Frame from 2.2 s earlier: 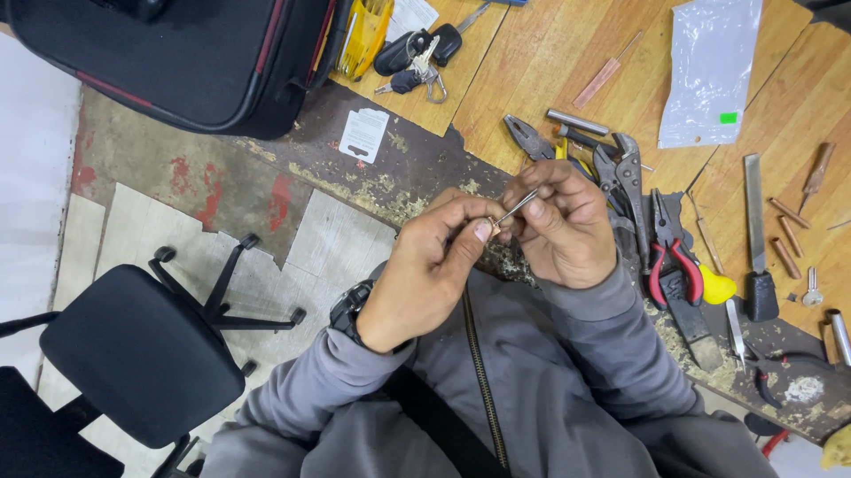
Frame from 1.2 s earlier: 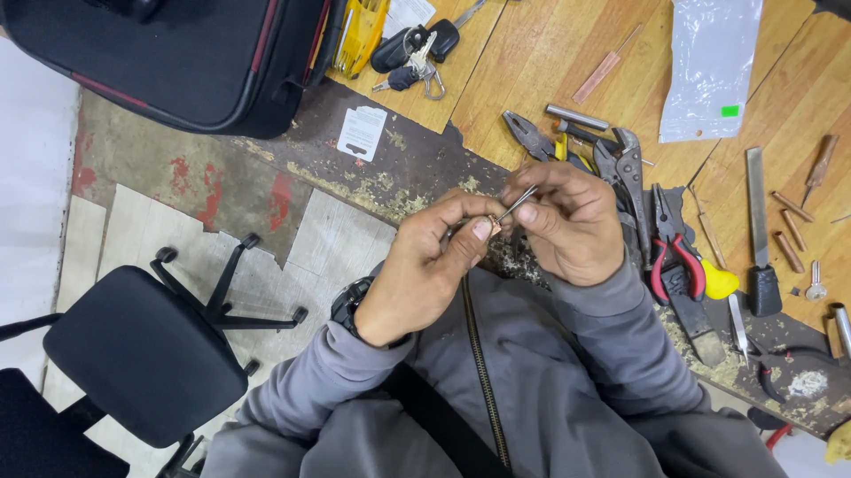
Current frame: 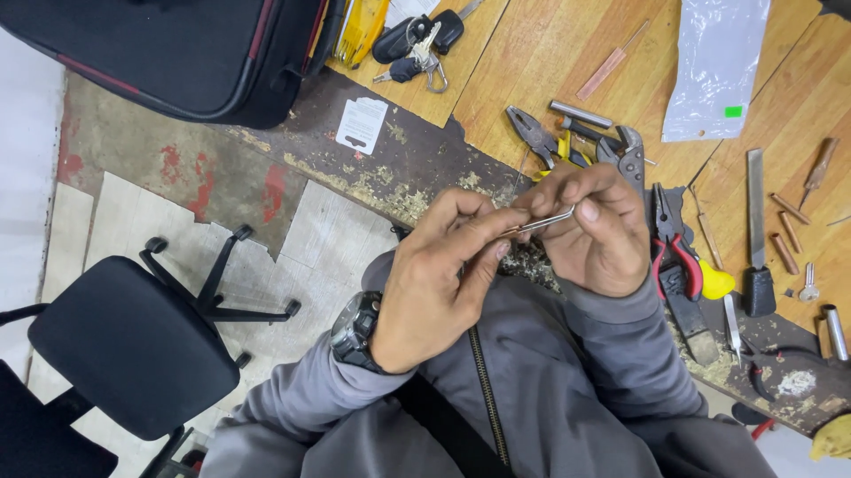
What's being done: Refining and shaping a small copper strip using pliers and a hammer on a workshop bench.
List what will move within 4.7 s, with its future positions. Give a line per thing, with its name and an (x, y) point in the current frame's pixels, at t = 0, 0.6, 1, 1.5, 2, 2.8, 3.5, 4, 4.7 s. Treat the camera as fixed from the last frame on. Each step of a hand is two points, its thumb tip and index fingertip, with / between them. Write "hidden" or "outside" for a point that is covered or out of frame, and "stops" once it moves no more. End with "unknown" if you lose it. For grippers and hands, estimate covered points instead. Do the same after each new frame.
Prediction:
copper strip with wire tip: (508, 234) (505, 232) (495, 220) (502, 220) (503, 226) (500, 222) (468, 204) (480, 201) (484, 208)
left hand: (502, 243)/(522, 210) (500, 240)/(521, 217) (494, 227)/(510, 205) (491, 217)/(512, 202) (493, 218)/(512, 203) (489, 215)/(510, 195) (462, 202)/(480, 181) (472, 202)/(488, 182) (483, 213)/(491, 194)
right hand: (583, 204)/(570, 199) (575, 205)/(563, 200) (535, 198)/(544, 174) (532, 196)/(544, 171) (534, 192)/(540, 172) (535, 189)/(537, 160) (514, 154)/(510, 135) (504, 168)/(504, 166) (499, 175)/(501, 175)

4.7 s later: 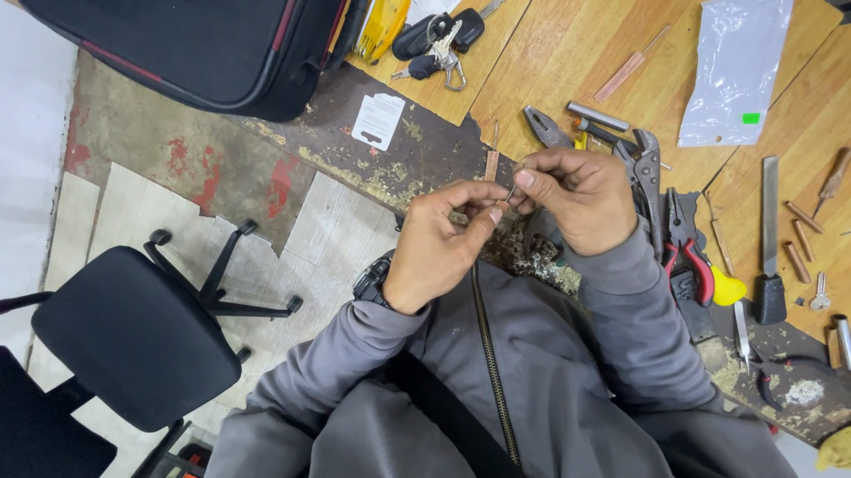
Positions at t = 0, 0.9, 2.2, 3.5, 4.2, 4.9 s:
copper strip with wire tip: (501, 206) (489, 189) (470, 201) (449, 184) (429, 204) (419, 212)
stubby claw hammer with black grip: (543, 235) (543, 235) hidden (559, 239) (567, 244) (567, 244)
left hand: (501, 211)/(510, 192) (486, 195)/(492, 180) (446, 191)/(460, 195) (423, 190)/(428, 185) (410, 204)/(417, 202) (403, 216)/(405, 215)
right hand: (518, 174)/(518, 174) (502, 165)/(500, 159) (475, 194)/(471, 193) (563, 256)/(578, 230) (442, 201)/(440, 191) (432, 212)/(431, 205)

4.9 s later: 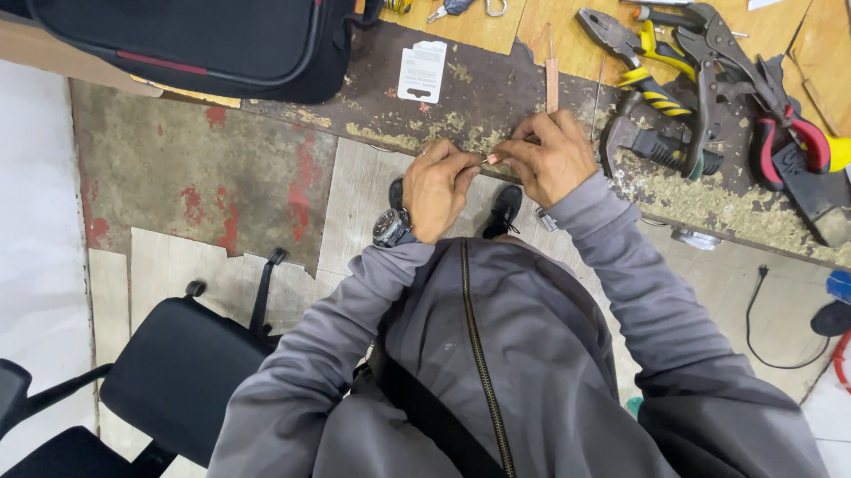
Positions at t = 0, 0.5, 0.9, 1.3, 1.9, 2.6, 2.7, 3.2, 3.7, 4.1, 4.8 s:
copper strip with wire tip: (492, 159) (492, 164) (492, 166) (487, 175) (491, 187) (500, 208) (504, 210) (506, 207) (505, 197) (490, 174) (521, 211)
left hand: (477, 167)/(480, 165) (468, 180)/(466, 170) (465, 176)/(469, 176) (482, 183)/(477, 170) (481, 188)/(500, 196) (491, 207)/(511, 210) (493, 208)/(514, 210) (493, 203)/(516, 212) (495, 196)/(516, 201) (480, 181)/(507, 184) (502, 210)/(528, 193)
right hand: (504, 157)/(502, 149) (505, 165)/(500, 159) (504, 168)/(500, 162) (502, 176)/(500, 167) (534, 184)/(536, 158) (533, 186)/(537, 180) (536, 188)/(539, 181) (543, 192)/(544, 187) (546, 172)/(544, 160) (563, 151)/(565, 120) (540, 220)/(540, 199)

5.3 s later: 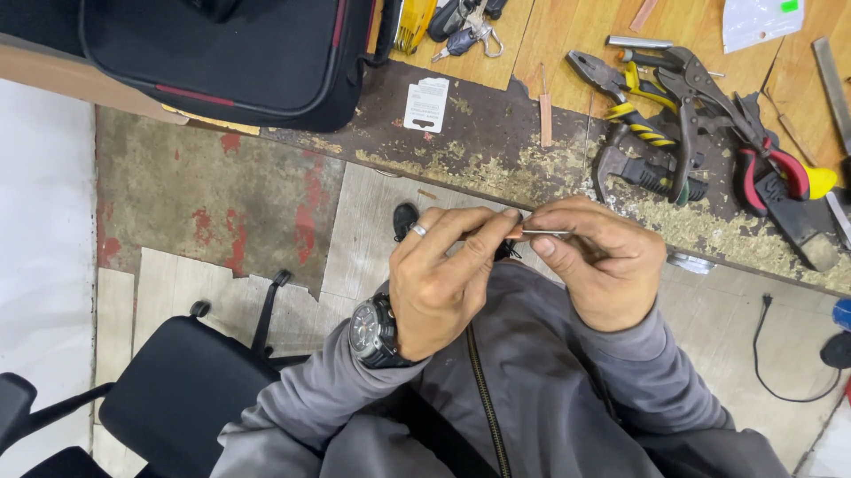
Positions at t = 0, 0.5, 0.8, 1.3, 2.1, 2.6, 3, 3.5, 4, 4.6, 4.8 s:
copper strip with wire tip: (515, 232) (477, 207) (478, 201) (496, 207) (488, 215) (459, 196) (475, 232) (478, 256) (473, 283) (472, 273) (474, 276)
copper strip with wire tip: (545, 116) (546, 108) (527, 162) (505, 212) (495, 220) (536, 153) (531, 161) stops
left hand: (496, 229)/(517, 212) (476, 207)/(476, 184) (471, 196)/(474, 175) (486, 201)/(496, 182) (476, 203)/(493, 188) (448, 198)/(468, 192) (475, 233)/(495, 224) (474, 257)/(500, 248) (466, 275)/(498, 268) (476, 285)/(496, 273) (478, 289)/(500, 274)
right hand: (529, 239)/(532, 220) (548, 123)/(563, 115) (529, 167)/(532, 162) (507, 219)/(509, 209) (498, 225)/(501, 218) (539, 163)/(543, 154) (511, 222)/(507, 213) (517, 250)/(521, 252) (550, 287)/(553, 293) (575, 295)/(579, 279) (575, 301)/(579, 285)

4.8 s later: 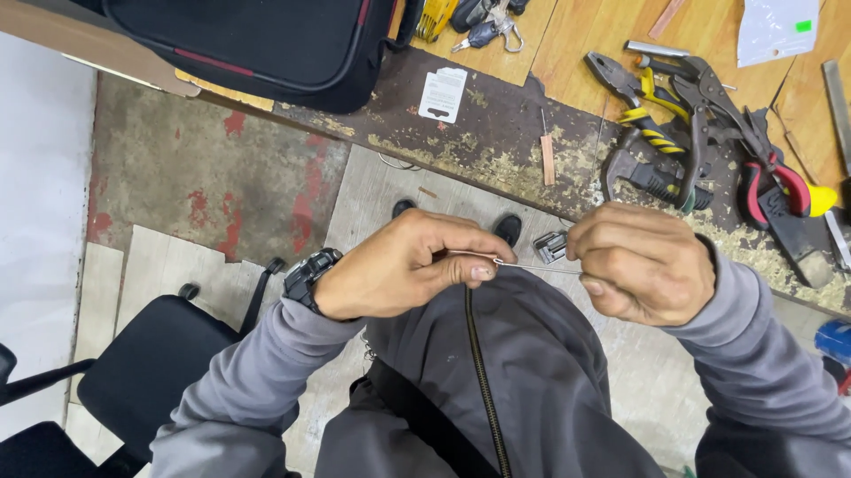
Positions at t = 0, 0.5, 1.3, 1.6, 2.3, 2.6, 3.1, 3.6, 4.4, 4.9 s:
copper strip with wire tip: (489, 258) (488, 257) (493, 259) (496, 263) (499, 269) (499, 267) (490, 186) (489, 193) (496, 205) (499, 204)
left hand: (493, 270)/(515, 258) (493, 270)/(513, 261) (502, 273)/(519, 268) (504, 274)/(518, 273) (500, 271)/(515, 277) (501, 269)/(515, 276) (483, 194)/(501, 177) (491, 192)/(494, 171) (498, 207)/(504, 186) (501, 208)/(505, 188)
right hand: (591, 286)/(592, 274) (588, 286)/(589, 274) (563, 291)/(558, 270) (551, 294)/(543, 275) (543, 293)/(538, 278) (544, 292)/(538, 277) (547, 185)/(556, 144) (531, 176)/(524, 166) (516, 156)/(509, 147) (518, 160)/(511, 153)

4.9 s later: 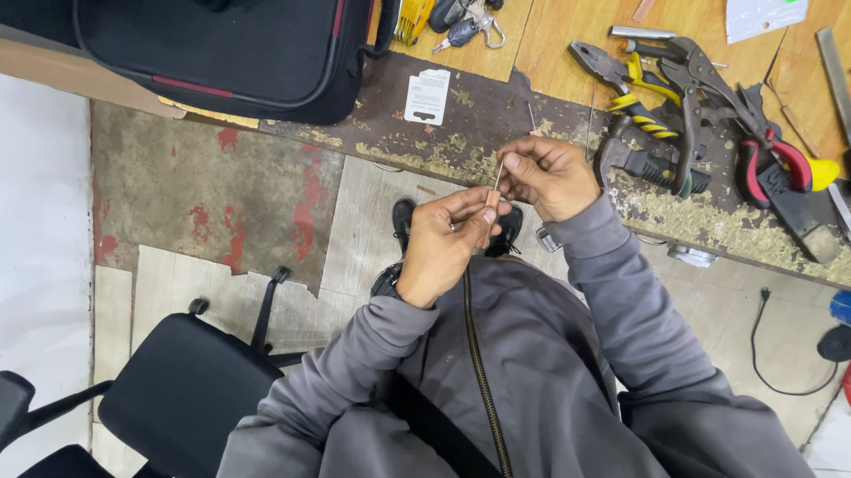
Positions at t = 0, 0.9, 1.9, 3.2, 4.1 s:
copper strip with wire tip: (492, 204) (473, 196) (444, 193) (450, 153) (430, 148)
stubby claw hammer with black grip: (650, 167) (650, 167) (524, 166) (491, 164) (491, 164)
left hand: (493, 210)/(496, 189) (472, 202)/(474, 178) (444, 200)/(442, 184) (446, 173)/(437, 163) (426, 169)/(422, 157)
right hand: (508, 158)/(501, 151) (573, 154)/(580, 140) (525, 179)/(522, 149) (609, 119)/(633, 82) (617, 121)/(625, 68)

